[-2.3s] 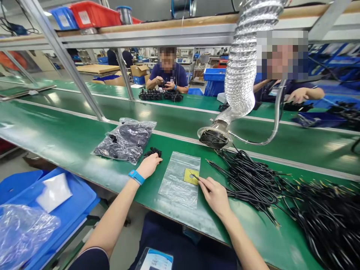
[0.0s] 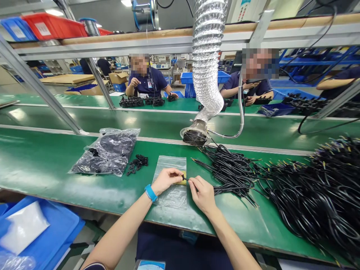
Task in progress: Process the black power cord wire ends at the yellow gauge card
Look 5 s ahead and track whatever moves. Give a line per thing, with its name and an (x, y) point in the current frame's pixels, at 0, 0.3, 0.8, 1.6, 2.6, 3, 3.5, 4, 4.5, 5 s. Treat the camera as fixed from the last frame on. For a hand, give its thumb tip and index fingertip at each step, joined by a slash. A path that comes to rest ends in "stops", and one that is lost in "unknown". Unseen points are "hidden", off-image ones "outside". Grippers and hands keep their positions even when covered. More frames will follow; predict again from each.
bundled black power cord: (231, 189) (230, 188) (231, 189) (226, 191) (228, 207) (225, 206) (237, 209) stops
bundled black power cord: hidden hidden hidden hidden (239, 179) (232, 182) (226, 190) (225, 186) (228, 187) (229, 187)
small black strain relief: (183, 177) (185, 179) (188, 180) (189, 180) (186, 201) (185, 201) (188, 201) (192, 201) stops
left hand: (185, 179)/(183, 176) (186, 180)/(184, 175) (189, 180)/(189, 178) (187, 182)/(187, 165) (195, 205)/(197, 206) (193, 201)/(195, 204) (195, 203)/(193, 200) (148, 157)/(146, 159) (148, 150)/(149, 151) (189, 164)/(190, 164)
right hand: (190, 180)/(187, 182) (192, 179)/(189, 187) (191, 179)/(189, 185) (191, 181)/(189, 187) (213, 178)/(214, 176) (209, 163)/(207, 165) (189, 177)/(186, 179) (189, 179)/(188, 183) (192, 173)/(190, 175) (196, 170)/(193, 176)

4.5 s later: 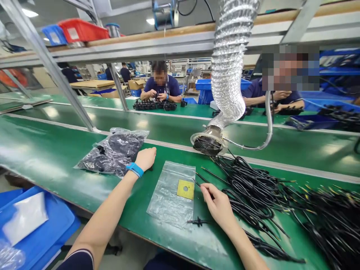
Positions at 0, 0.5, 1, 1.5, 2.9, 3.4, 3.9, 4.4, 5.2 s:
small black strain relief: hidden (198, 176) (198, 177) (198, 177) (195, 177) (195, 180) (198, 182) (201, 190) (201, 189)
left hand: (154, 153)/(156, 155) (199, 176)/(200, 175) (198, 175)/(200, 175) (198, 175)/(200, 175) (196, 179)/(200, 178) (195, 179)/(203, 177) (199, 184)/(200, 180) (202, 191)/(204, 193) (202, 191)/(202, 190)
right hand: (203, 187)/(199, 189) (207, 184)/(203, 191) (207, 183)/(205, 195) (207, 182)/(205, 194) (207, 182)/(203, 192) (204, 184)/(200, 192) (206, 186)/(201, 187) (204, 188)/(202, 199) (205, 188)/(201, 196)

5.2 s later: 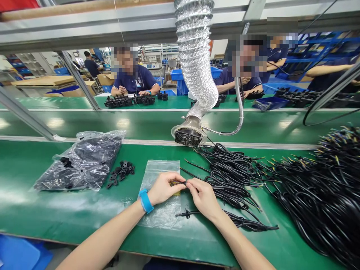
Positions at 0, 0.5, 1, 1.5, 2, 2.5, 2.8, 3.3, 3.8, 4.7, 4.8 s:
bundled black power cord: (231, 197) (235, 201) (230, 198) (234, 214) (232, 226) (236, 230) stops
bundled black power cord: hidden hidden hidden (229, 196) (229, 196) (230, 196) (227, 208) (228, 209) (232, 209) (234, 211) (234, 211)
small black strain relief: (185, 183) (185, 184) (181, 191) hidden hidden hidden hidden hidden hidden hidden hidden
left hand: (186, 185)/(186, 184) (186, 186)/(186, 185) (186, 193)/(193, 193) (190, 201)/(198, 203) (185, 179)/(190, 176) (149, 159)/(148, 159) (133, 167)/(134, 168) (137, 164)/(139, 161) (174, 172)/(176, 167) (180, 178)/(181, 170) (180, 178)/(181, 170)
right hand: (188, 181)/(185, 190) (188, 184)/(187, 193) (211, 191)/(211, 186) (232, 210)/(224, 197) (227, 203)/(222, 203) (192, 182)/(190, 183) (179, 186)/(177, 187) (180, 189)/(178, 192) (187, 182)/(184, 183) stops

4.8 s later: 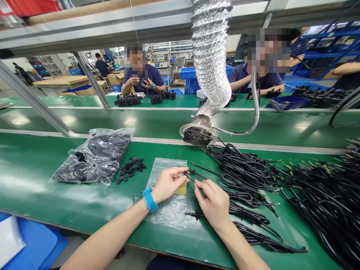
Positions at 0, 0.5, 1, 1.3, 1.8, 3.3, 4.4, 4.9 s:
bundled black power cord: (247, 215) (245, 212) (244, 210) (244, 212) (241, 211) (245, 221) stops
bundled black power cord: (245, 198) (245, 198) (245, 198) (245, 198) (245, 198) (234, 189) (229, 195) (234, 192)
small black strain relief: (186, 173) (187, 179) (192, 186) (191, 182) (192, 185) (193, 193) stops
small black strain relief: hidden hidden hidden hidden hidden hidden (153, 158) (180, 173)
left hand: (189, 178)/(190, 169) (188, 180)/(191, 172) (189, 187)/(195, 174) (188, 181)/(190, 167) (190, 185)/(194, 170) (155, 160)/(153, 162) (156, 158)/(159, 155) (182, 174)/(185, 167)
right hand: (197, 183)/(193, 185) (195, 184)/(191, 183) (196, 185)/(192, 195) (195, 183)/(191, 183) (196, 184)/(193, 192) (200, 168)/(202, 168) (186, 186)/(185, 193) (194, 177)/(190, 180)

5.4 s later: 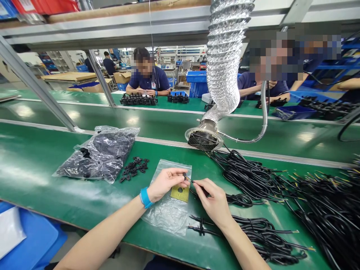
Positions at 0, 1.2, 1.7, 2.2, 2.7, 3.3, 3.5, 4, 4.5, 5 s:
bundled black power cord: (237, 200) (239, 197) (240, 199) (236, 198) (242, 222) (247, 220) stops
bundled black power cord: hidden hidden hidden hidden hidden hidden hidden (248, 186) (245, 188) (233, 198)
small black strain relief: (185, 176) (192, 189) (191, 183) (190, 183) (215, 191) (198, 193) (198, 193) (198, 193) (198, 193) hidden
left hand: (186, 177)/(188, 171) (187, 190)/(196, 176) (187, 182)/(186, 160) (188, 185)/(190, 164) (182, 177)/(186, 175) (172, 167)/(176, 167) (152, 151)/(153, 151) (147, 161)/(147, 158) (147, 159)/(148, 162) (155, 154)/(158, 152)
right hand: (195, 183)/(191, 184) (194, 185)/(193, 197) (195, 182)/(190, 185) (195, 183)/(191, 189) (222, 195)/(217, 193) (218, 180)/(219, 180) (217, 171)/(221, 173) (218, 176)/(217, 175) (215, 172)/(212, 172) (189, 181)/(183, 183)

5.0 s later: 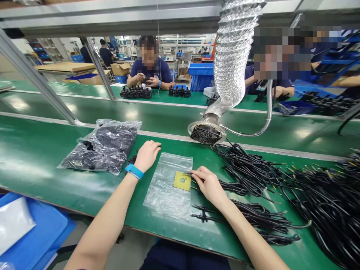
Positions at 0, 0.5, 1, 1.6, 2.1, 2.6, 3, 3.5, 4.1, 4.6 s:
bundled black power cord: (236, 188) (236, 188) (239, 188) (239, 189) (237, 190) (237, 190) (238, 191) (239, 191) (246, 202) (248, 195)
small black strain relief: hidden (182, 161) (188, 166) (192, 171) (193, 175) (194, 173) (193, 173) (194, 171) (189, 175) (200, 169)
left hand: (159, 147)/(162, 146) (184, 160)/(185, 159) (189, 164)/(191, 163) (193, 170)/(194, 168) (194, 175)/(192, 172) (194, 174)/(198, 173) (191, 173)/(193, 159) (191, 172)/(195, 158) (184, 168)/(190, 161) (187, 172)/(192, 172)
right hand: (193, 173)/(187, 175) (194, 175)/(190, 178) (199, 169)/(193, 174) (198, 171)/(193, 173) (197, 172)/(194, 180) (196, 171)/(195, 182) (198, 173)/(193, 179) (198, 171)/(193, 176) (210, 181)/(208, 187) (224, 174)/(212, 172)

